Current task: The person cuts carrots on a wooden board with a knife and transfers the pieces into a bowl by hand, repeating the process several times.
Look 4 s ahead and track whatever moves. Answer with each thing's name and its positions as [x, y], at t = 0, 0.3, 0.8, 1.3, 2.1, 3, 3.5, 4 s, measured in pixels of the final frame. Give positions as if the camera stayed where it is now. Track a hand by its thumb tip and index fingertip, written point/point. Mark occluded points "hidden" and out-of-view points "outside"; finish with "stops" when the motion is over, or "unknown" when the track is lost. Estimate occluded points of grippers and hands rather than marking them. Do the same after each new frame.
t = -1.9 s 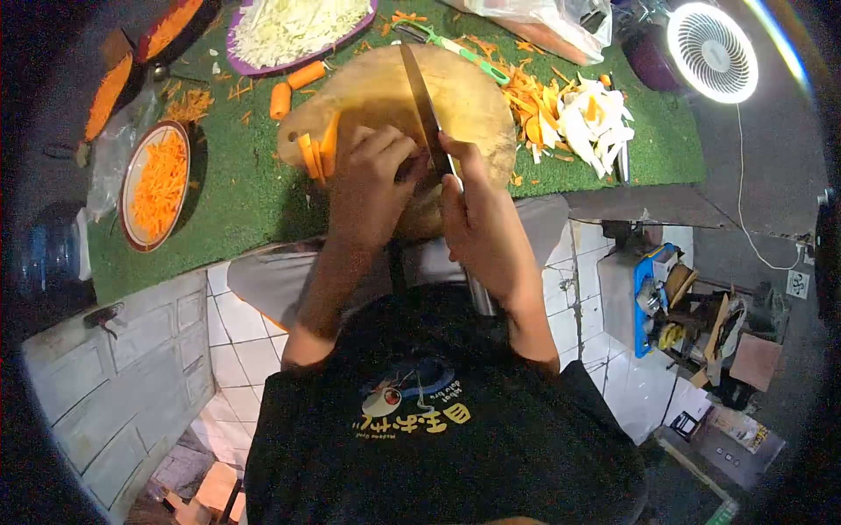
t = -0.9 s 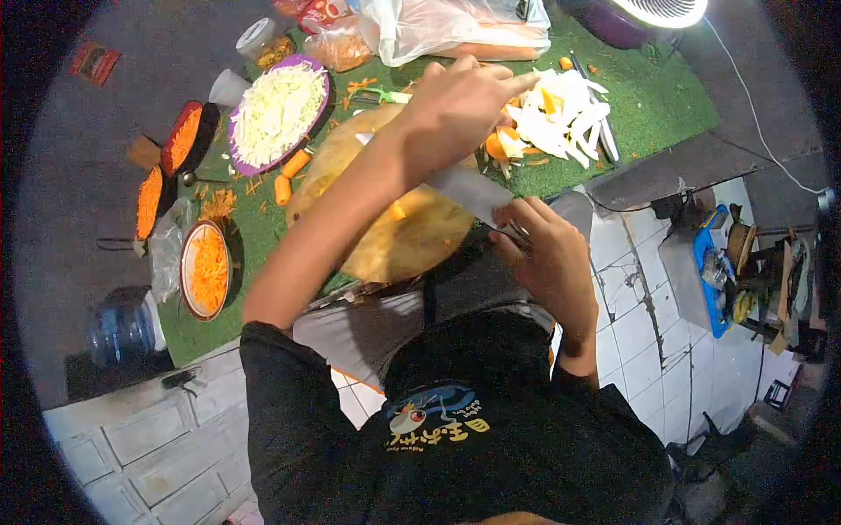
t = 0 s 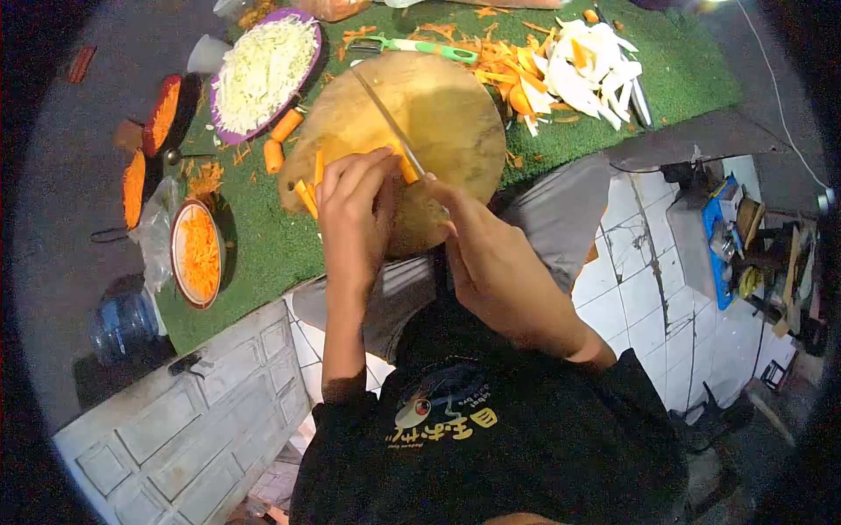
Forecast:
large steel kitchen knife: [398, 134] [397, 142] [397, 144] [388, 115] [398, 148] [375, 141] [369, 144] [357, 131]
bunch of carrot slices and strips: [405, 167] [402, 162] [402, 159] [399, 145] [395, 160] [391, 166] stops
left hand: [392, 178]/[392, 160] [396, 178]/[390, 168] [396, 181]/[389, 167] [397, 180]/[392, 162] [395, 183]/[385, 178] [397, 181]/[391, 171] stops
right hand: [452, 230]/[437, 184] [449, 250]/[437, 202] [446, 270]/[429, 197] [423, 214]/[414, 165] [440, 240]/[434, 209] [417, 200]/[418, 176] [411, 209]/[414, 187] [389, 170]/[397, 153]

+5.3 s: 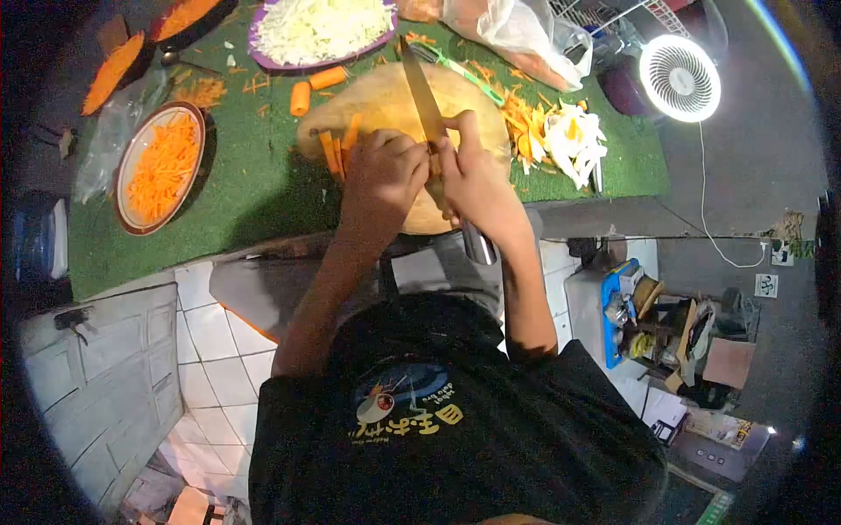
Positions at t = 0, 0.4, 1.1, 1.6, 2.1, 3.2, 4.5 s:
large steel kitchen knife: [427, 112] [505, 103] [308, 106] [293, 192] [293, 339] [405, 124] [437, 111]
bunch of carrot slices and strips: [428, 157] [416, 136] [134, 179] hidden hidden hidden hidden
left hand: [427, 167]/[425, 156] [426, 158]/[426, 148] [125, 185]/[131, 162] [240, 189]/[243, 145] [119, 168]/[116, 160] [145, 188]/[134, 174] [158, 156]/[148, 145]
right hand: [442, 145]/[450, 139] [514, 167]/[521, 147] [391, 169]/[397, 126] [352, 204]/[343, 155] [355, 330]/[326, 294] [466, 177]/[478, 141] [475, 164]/[488, 139]

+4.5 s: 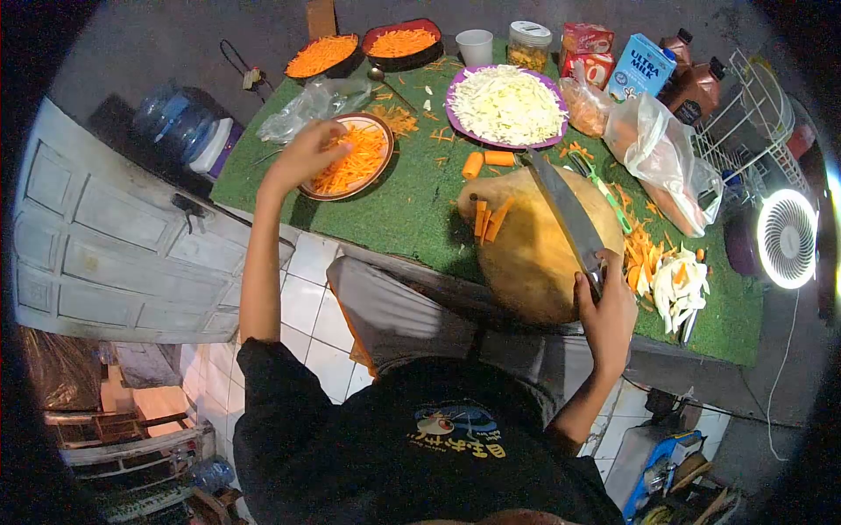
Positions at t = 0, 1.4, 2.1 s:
left hand: [348, 150]/[342, 136] [351, 146]/[351, 144] [424, 216]/[424, 213]

